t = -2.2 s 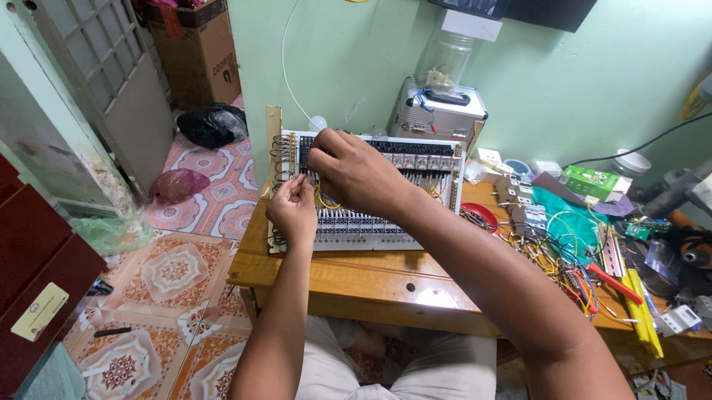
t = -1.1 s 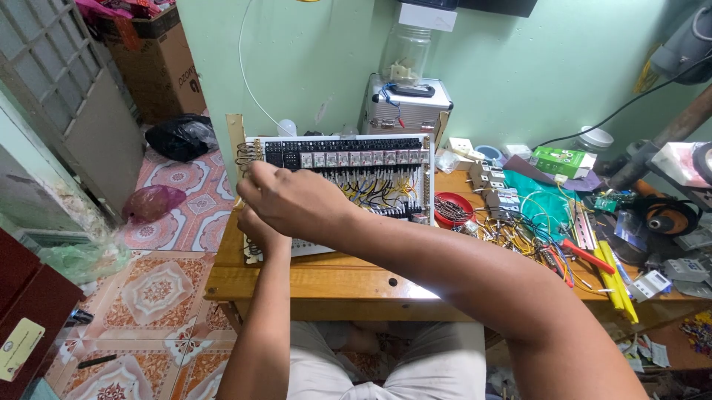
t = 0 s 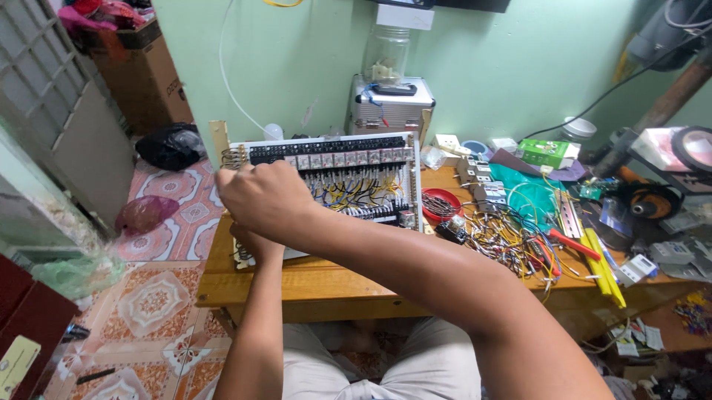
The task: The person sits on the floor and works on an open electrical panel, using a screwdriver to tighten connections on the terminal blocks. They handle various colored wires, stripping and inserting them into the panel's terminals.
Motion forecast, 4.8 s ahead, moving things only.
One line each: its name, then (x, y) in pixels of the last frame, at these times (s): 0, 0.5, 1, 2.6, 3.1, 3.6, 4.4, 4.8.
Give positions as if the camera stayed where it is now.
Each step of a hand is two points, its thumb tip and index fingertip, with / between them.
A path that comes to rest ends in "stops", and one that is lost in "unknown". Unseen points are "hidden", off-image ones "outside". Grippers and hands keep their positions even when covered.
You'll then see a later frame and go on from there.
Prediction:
orange and blue screwdriver: hidden (384, 302) (430, 366) hidden hidden (421, 367) (340, 212) (290, 180)
short wire with white ferrules: hidden hidden hidden hidden (483, 192) (278, 193) (273, 195) (275, 202)
left hand: (273, 197)/(258, 191) (280, 195)/(262, 191) (470, 216)/(468, 213) (489, 213)/(487, 219) (481, 194)/(484, 184) (274, 190)/(269, 190) (282, 196)/(274, 192) (278, 198)/(275, 196)
right hand: (240, 186)/(247, 193) (405, 282)/(396, 292) (446, 353)/(437, 362) unknown

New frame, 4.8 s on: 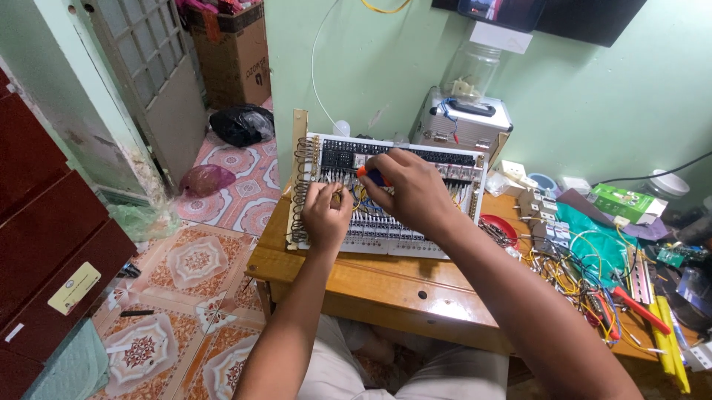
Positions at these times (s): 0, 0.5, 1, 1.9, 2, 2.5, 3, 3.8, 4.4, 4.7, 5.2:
orange and blue screwdriver: (364, 172) (350, 163) (347, 166) (343, 169) (342, 171) (352, 156) (353, 159) (353, 163) (355, 163) (355, 163) (350, 168)
right hand: (363, 178)/(367, 169) (344, 183)/(347, 174) (335, 191)/(332, 180) (345, 180)/(327, 174) (345, 187)/(322, 175) (360, 155)/(347, 146) (360, 162)/(351, 153) (359, 167)/(351, 157) (360, 166)/(352, 156) (358, 164)/(350, 156) (357, 168)/(348, 164)

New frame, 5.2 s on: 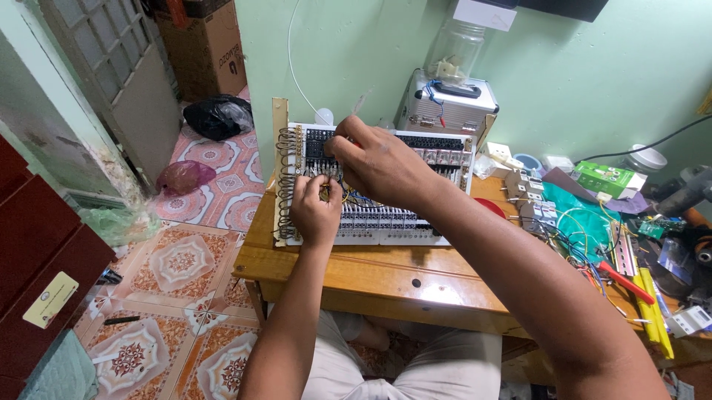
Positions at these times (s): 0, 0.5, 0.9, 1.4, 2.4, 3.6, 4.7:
orange and blue screwdriver: (338, 158) hidden hidden hidden hidden (331, 166) (318, 162)
short wire with white ferrules: (326, 187) (326, 187) (326, 188) (326, 188) (322, 182) (309, 178) (305, 185)
left hand: (330, 182)/(329, 183) (333, 183)/(328, 188) (334, 181)/(326, 190) (330, 182)/(328, 182) (328, 176)/(326, 177) (312, 179)/(309, 171) (311, 180)/(307, 171)
right hand: (345, 158)/(336, 153) (324, 189)/(315, 186) (329, 185)/(312, 176) (336, 170)/(326, 164) (332, 167)/(325, 155) (333, 167)/(339, 163) (318, 173)/(310, 166)

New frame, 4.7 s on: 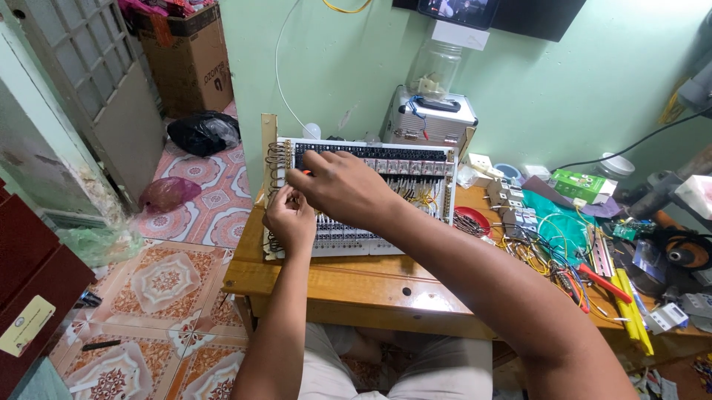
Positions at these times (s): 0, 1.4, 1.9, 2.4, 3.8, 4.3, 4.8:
orange and blue screwdriver: (306, 174) (286, 172) (291, 172) (296, 172) (316, 163) (315, 170) (312, 173)
right hand: (306, 185)/(298, 179) (288, 197)/(270, 178) (300, 180)/(277, 172) (298, 185)/(276, 176) (314, 173)/(309, 175) (321, 165)/(315, 166) (320, 168)/(316, 167)

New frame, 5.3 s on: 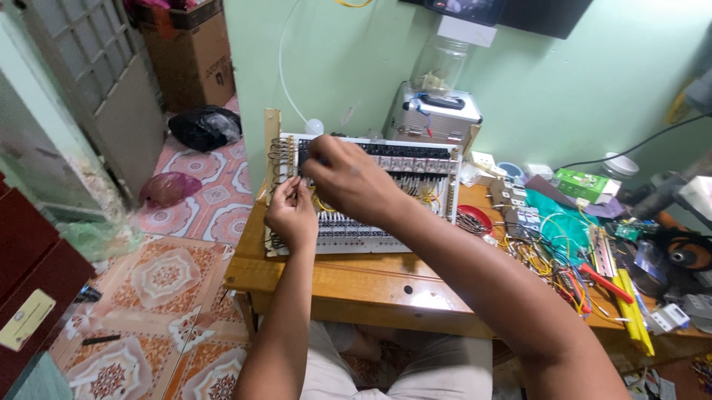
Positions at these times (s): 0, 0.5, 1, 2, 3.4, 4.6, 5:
orange and blue screwdriver: (308, 167) (307, 163) (307, 159) hidden hidden (320, 185) (316, 182)
right hand: (318, 173)/(312, 172) (297, 184)/(286, 174) (312, 180)/(298, 170) (298, 180)/(289, 174) (307, 188)/(308, 187) (309, 195)/(318, 197) (305, 192)/(315, 194)

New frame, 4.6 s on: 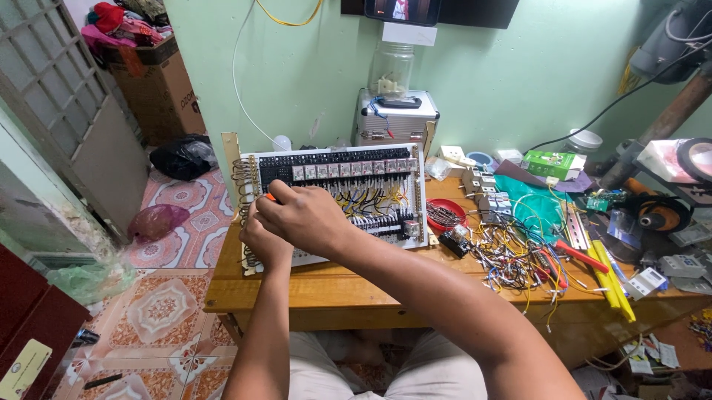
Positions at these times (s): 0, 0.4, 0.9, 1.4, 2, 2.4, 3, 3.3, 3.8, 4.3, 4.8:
orange and blue screwdriver: (270, 198) (265, 195) (344, 248) (420, 282) stops
left hand: (272, 203)/(269, 201) (274, 202)/(271, 201) (274, 202)/(272, 201) (275, 201)/(273, 204) (273, 202)/(271, 203) (273, 204)/(272, 204) (287, 206)/(282, 200) (284, 206)/(282, 203) (329, 211)/(322, 201) (342, 221)/(328, 199) (382, 229)/(359, 199)
right hand: (260, 209)/(270, 209) (255, 206)/(266, 207) (348, 245)/(358, 238) (430, 266)/(432, 269) stops

